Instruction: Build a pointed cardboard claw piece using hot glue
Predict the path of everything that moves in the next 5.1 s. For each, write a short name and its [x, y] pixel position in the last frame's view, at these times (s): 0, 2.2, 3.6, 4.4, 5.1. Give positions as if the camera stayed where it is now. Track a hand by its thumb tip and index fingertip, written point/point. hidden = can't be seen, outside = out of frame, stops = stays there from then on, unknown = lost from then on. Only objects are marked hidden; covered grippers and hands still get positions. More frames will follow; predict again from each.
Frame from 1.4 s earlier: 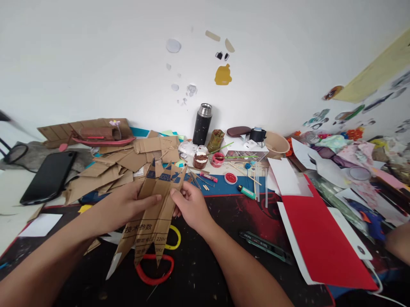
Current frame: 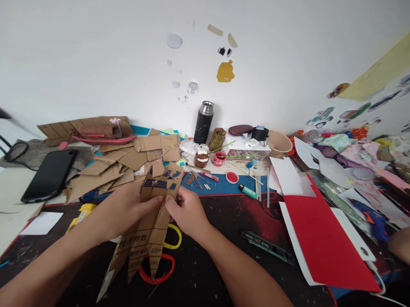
pointed cardboard cutout: [149, 217] [150, 208] [151, 194] [163, 177] [162, 177]
right hand: [162, 198]/[164, 201] [161, 197]/[162, 198] [153, 209]/[154, 202] [165, 193]/[164, 188] [161, 200]/[160, 194]

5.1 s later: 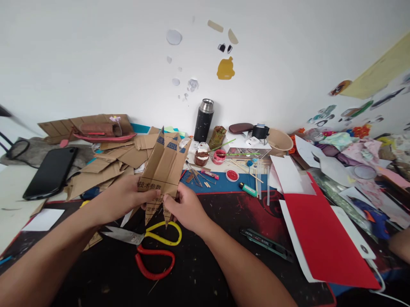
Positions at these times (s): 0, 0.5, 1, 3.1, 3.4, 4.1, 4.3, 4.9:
pointed cardboard cutout: [162, 174] [163, 175] [163, 174] [170, 178] [168, 178] [159, 180] [161, 182] [160, 185]
left hand: [165, 194]/[164, 194] [165, 192]/[163, 194] [165, 190]/[160, 197] [166, 199]/[163, 202] [168, 196]/[166, 201] unknown
right hand: [161, 197]/[160, 191] [161, 199]/[160, 190] [162, 197]/[160, 191] [166, 193]/[163, 189] [167, 192]/[164, 189] [160, 196]/[160, 195] [162, 196]/[162, 197] [162, 198]/[162, 200]

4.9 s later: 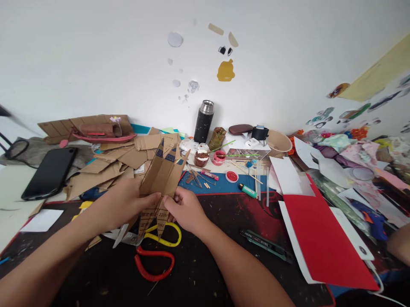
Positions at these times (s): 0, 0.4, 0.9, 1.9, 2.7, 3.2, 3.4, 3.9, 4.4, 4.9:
pointed cardboard cutout: [160, 186] [162, 188] [165, 189] [160, 184] [159, 187] [164, 187] [162, 187] [165, 180] [178, 174] [188, 167]
left hand: [162, 191]/[158, 198] [161, 196]/[154, 205] [160, 199]/[155, 207] [166, 191]/[161, 197] [165, 191]/[161, 197] [167, 193]/[159, 204] [169, 190]/[164, 199] [167, 193]/[171, 180] [164, 184]/[162, 182] [178, 188]/[170, 198]
right hand: [162, 199]/[161, 201] [158, 200]/[160, 203] [161, 201]/[160, 202] [163, 194]/[162, 196] [164, 196]/[164, 198] [166, 196]/[164, 197] [167, 194]/[164, 194] [167, 184]/[171, 190] [189, 169]/[183, 181] [192, 170]/[179, 184]

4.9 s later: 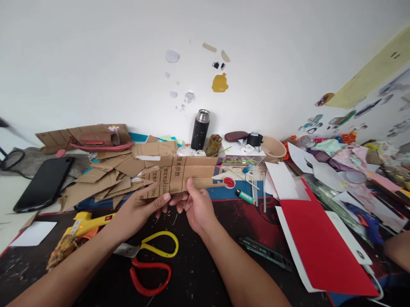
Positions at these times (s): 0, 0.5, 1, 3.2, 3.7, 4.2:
pointed cardboard cutout: [184, 175] [145, 160] [150, 191] [162, 207] [161, 208] [159, 209]
left hand: [175, 196]/[167, 206] [116, 156]/[115, 161] [143, 172]/[136, 184] unknown
right hand: [189, 177]/[176, 191] [143, 224]/[132, 235] [180, 179]/[173, 194] [163, 199]/[157, 192] [162, 200]/[155, 196] [163, 200]/[157, 197]

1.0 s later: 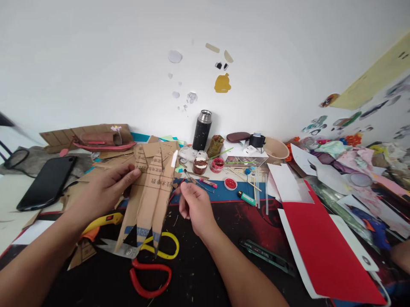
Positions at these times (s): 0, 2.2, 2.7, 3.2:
pointed cardboard cutout: [152, 192] [163, 207] [162, 209] [161, 210]
right hand: [181, 180]/[174, 195] [164, 199]/[159, 193] [164, 201]/[157, 197] [164, 201]/[158, 198]

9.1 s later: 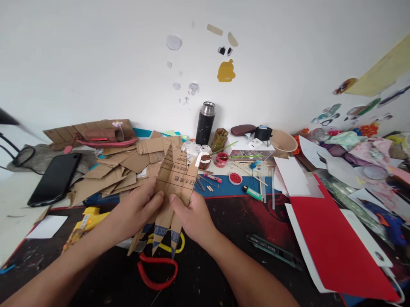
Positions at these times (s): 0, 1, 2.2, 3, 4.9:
pointed cardboard cutout: [168, 196] [170, 193] [172, 194] [174, 195] [181, 182]
left hand: [166, 191]/[155, 199] [161, 178]/[158, 182] [168, 187]/[168, 189] [171, 186]/[171, 190] [167, 202]/[169, 190]
right hand: [168, 195]/[163, 189] [169, 192]/[165, 185] [171, 192]/[167, 185] [172, 193]/[167, 184] [204, 164]/[193, 175]

